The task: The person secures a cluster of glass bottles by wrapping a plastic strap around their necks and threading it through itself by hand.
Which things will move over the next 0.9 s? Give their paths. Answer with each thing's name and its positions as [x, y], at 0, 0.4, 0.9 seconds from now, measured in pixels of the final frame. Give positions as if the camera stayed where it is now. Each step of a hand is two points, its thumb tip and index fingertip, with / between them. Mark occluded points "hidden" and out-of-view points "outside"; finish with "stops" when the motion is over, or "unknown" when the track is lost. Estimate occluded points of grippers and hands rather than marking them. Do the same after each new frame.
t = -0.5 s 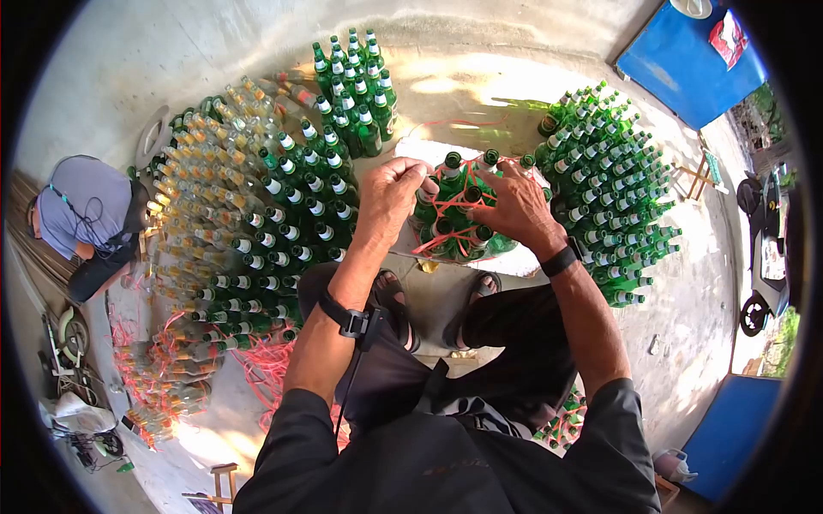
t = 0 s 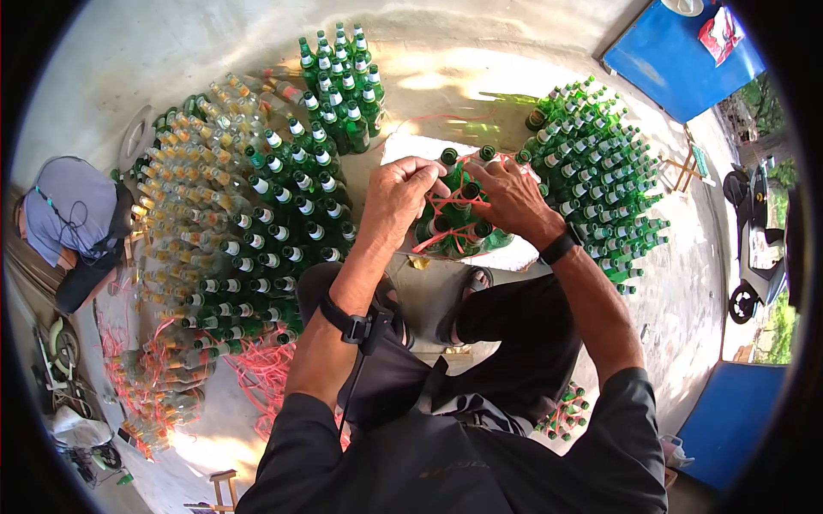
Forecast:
right hand: [478, 211]/[468, 164] [481, 206]/[464, 177] [472, 192]/[472, 187]

